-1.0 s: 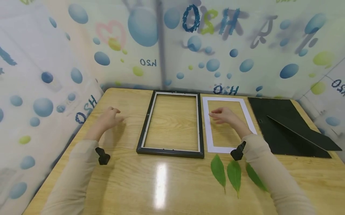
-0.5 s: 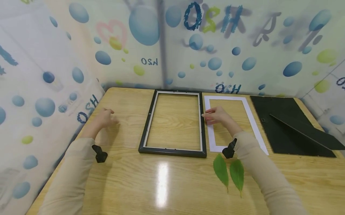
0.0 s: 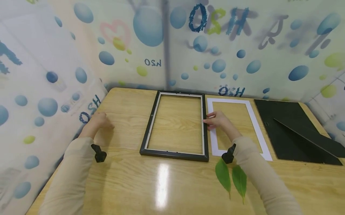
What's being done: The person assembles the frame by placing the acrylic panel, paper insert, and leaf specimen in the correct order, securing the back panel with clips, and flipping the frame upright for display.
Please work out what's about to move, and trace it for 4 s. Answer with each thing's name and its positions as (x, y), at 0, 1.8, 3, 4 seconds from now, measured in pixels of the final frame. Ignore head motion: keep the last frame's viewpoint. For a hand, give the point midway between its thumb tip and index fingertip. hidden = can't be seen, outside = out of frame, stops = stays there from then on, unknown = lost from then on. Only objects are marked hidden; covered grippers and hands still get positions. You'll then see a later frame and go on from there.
clear acrylic panel: (120, 118) (120, 117) (123, 116) (144, 118)
left hand: (106, 122) (98, 118) (93, 115) (114, 118)

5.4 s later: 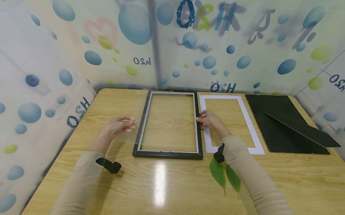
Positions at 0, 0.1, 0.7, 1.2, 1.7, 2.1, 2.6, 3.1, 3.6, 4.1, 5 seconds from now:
clear acrylic panel: (163, 120) (164, 120) (168, 121) stops
left hand: (131, 121) (133, 121) (138, 122) (141, 122) (141, 122) (142, 122) (143, 123) (142, 126) (143, 126) (142, 125) (142, 116)

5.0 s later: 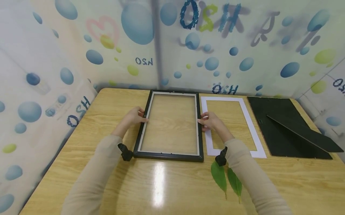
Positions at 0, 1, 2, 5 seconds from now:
white paper mat insert: (230, 125) (230, 125) (230, 125) (224, 116)
right hand: (196, 118) (213, 116) (247, 125) (246, 113)

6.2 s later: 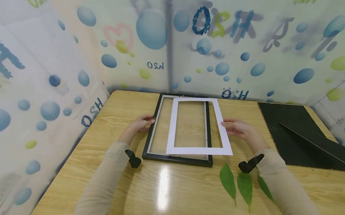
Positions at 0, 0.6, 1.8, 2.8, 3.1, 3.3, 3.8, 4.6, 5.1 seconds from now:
clear acrylic panel: (181, 125) (181, 125) (181, 126) (189, 124) stops
black picture frame: (181, 127) (181, 127) (181, 127) (189, 125) stops
white paper mat insert: (198, 124) (186, 123) (181, 123) (188, 123) stops
left hand: (151, 119) (151, 119) (151, 119) (158, 118) stops
right hand: (218, 122) (207, 123) (201, 124) (209, 123) (209, 123) (209, 123) (209, 122) (211, 125) (211, 125)

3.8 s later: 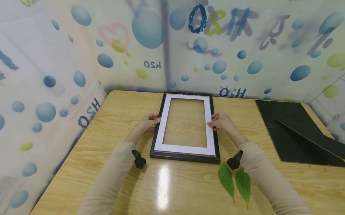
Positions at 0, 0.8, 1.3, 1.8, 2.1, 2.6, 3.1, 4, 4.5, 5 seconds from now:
right hand: (207, 121) (209, 123) (208, 123) (209, 123) (211, 124) (211, 124) (213, 129) (218, 159) (220, 162) (221, 164)

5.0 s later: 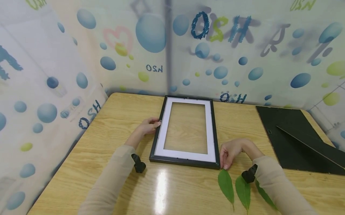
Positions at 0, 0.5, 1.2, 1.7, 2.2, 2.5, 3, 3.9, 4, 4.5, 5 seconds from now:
green leaf: (226, 186) (226, 185) (227, 173) (228, 169) (228, 161) (228, 158) (227, 153) (220, 143) (218, 142) (212, 136) (208, 131)
right hand: (222, 169) (221, 168) (223, 161) (223, 156) (223, 149) (223, 146) (222, 142) (219, 133) (218, 132) (212, 126) (208, 122)

